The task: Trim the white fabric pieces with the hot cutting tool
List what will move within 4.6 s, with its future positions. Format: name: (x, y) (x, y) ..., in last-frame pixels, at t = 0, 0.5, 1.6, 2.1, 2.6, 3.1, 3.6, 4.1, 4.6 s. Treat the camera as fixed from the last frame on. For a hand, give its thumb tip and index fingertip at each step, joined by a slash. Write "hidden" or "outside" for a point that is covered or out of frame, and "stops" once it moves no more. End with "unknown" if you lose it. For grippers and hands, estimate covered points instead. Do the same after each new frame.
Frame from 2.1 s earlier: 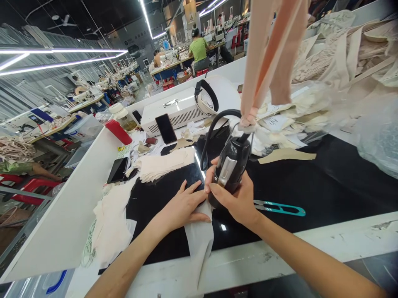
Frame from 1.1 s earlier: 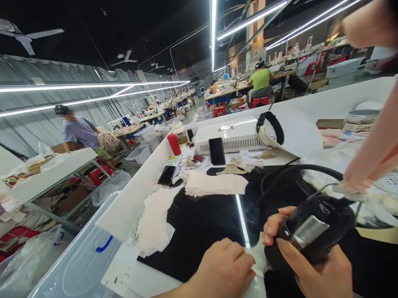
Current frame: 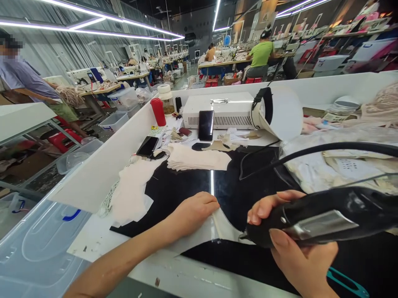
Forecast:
black hot cutting tool: (320, 219) (311, 203) (285, 176) (291, 179) (297, 185) (296, 189) (298, 194) (349, 222) (341, 219)
white curved fabric piece: (213, 228) (215, 229) (216, 231) (216, 230) (216, 231) (212, 228) (210, 227) (191, 222) (191, 224)
left hand: (209, 207)/(218, 211) (210, 212)/(219, 212) (213, 214)/(220, 214) (213, 215)/(220, 215) (220, 223)/(224, 224) (217, 224)/(225, 227) (212, 222)/(221, 228) (223, 229)/(232, 234) (220, 236)/(231, 239)
right hand: (266, 220)/(277, 198) (272, 204)/(283, 184) (246, 180)/(261, 168) (249, 184)/(263, 171) (253, 189)/(266, 176) (254, 191)/(265, 178) (260, 195)/(271, 183) (283, 218)/(299, 200) (286, 216)/(296, 198)

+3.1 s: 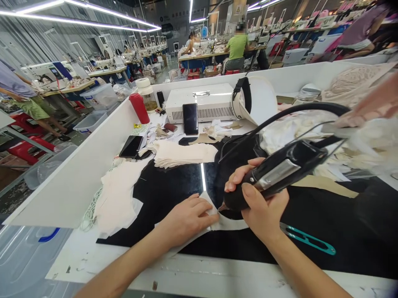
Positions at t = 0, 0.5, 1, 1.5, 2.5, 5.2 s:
black hot cutting tool: (277, 172) (279, 177) (322, 196) (315, 194) (298, 192) hidden
white curved fabric piece: (205, 220) (204, 219) (184, 218) (184, 220) (184, 220) (186, 193)
left hand: (209, 216)/(217, 217) (205, 214)/(214, 219) (216, 219)/(224, 223) (213, 227)/(224, 227) (215, 227)/(227, 228) (179, 178)/(181, 168)
right hand: (239, 180)/(249, 166) (246, 183)/(254, 170) (268, 201)/(279, 182) (270, 199)/(277, 181) (259, 198)/(264, 180) (190, 195)/(192, 197)

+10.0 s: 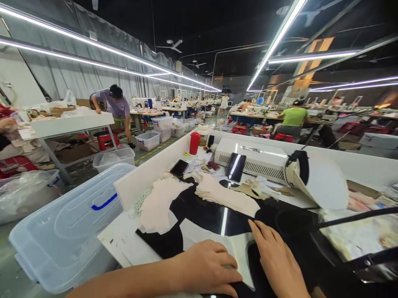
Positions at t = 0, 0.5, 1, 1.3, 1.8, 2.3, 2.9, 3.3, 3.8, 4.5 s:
black hot cutting tool: (373, 270) (373, 270) outside (382, 272) (359, 293) (353, 291) (359, 294) (365, 297) (369, 297) outside
white curved fabric piece: (221, 245) (215, 244) (213, 244) (210, 245) (210, 242) (210, 242) (209, 240) stops
left hand: outside/(235, 279) (232, 296)/(234, 279) (235, 288)/(235, 291) (237, 287)/(232, 295) (237, 281)/(239, 291) (236, 284)/(240, 293) (242, 281)/(238, 280) (240, 273)/(240, 280) (236, 279)/(242, 286) (246, 284)/(241, 287)
right hand: (268, 245)/(246, 224) (275, 276)/(244, 248) (374, 279)/outside (302, 246)/(361, 233) (287, 261)/(321, 244) (282, 258)/(314, 247) (281, 259)/(310, 247) stops

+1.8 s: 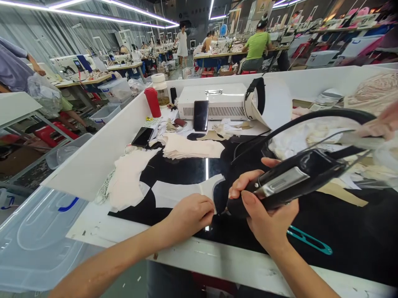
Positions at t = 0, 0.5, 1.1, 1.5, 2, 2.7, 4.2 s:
black hot cutting tool: (287, 181) (284, 181) (287, 182) (290, 182) (293, 181) (297, 183) (293, 180)
right hand: (236, 187)/(262, 162) (233, 187)/(257, 167) (231, 188)/(254, 168) stops

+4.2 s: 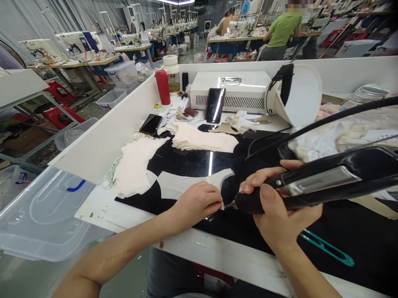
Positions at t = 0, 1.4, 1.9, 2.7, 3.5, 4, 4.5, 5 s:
black hot cutting tool: (316, 182) (318, 182) (359, 165) (308, 160) (309, 161) (319, 160) (325, 165) (318, 164)
white curved fabric piece: (192, 183) (191, 183) (191, 197) (183, 198) stops
left hand: (222, 203)/(221, 208) (222, 204)/(220, 208) (218, 231)/(213, 233) (224, 191)/(224, 202) (225, 192)/(221, 200) (229, 191)/(223, 202) stops
right hand: (254, 178)/(280, 165) (254, 178)/(275, 165) (286, 165)/(311, 155) (258, 159)/(282, 154) (260, 159)/(285, 154) (263, 159)/(292, 148) (267, 162)/(294, 152) (264, 161)/(293, 152)

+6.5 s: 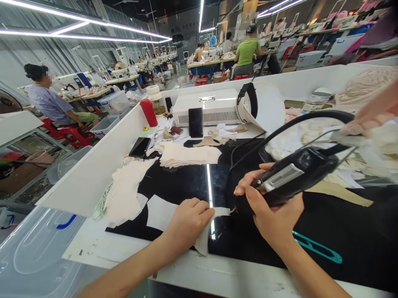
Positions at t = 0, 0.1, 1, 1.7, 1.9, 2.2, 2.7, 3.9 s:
black hot cutting tool: (286, 179) (286, 178) (273, 169) (285, 169) (279, 168) (277, 176) (287, 178) (301, 201)
left hand: (205, 210)/(209, 215) (205, 210)/(211, 214) (212, 214)/(217, 221) (209, 215)/(217, 221) (209, 216)/(217, 224) (210, 217)/(218, 222) (211, 217)/(217, 222) (197, 220)/(211, 221)
right hand: (239, 180)/(259, 170) (241, 181)/(260, 171) (232, 172)/(250, 162) (240, 174)/(259, 164) (240, 172)/(257, 164) (237, 181)/(254, 170) (241, 180)/(259, 168) (240, 198)/(264, 185)

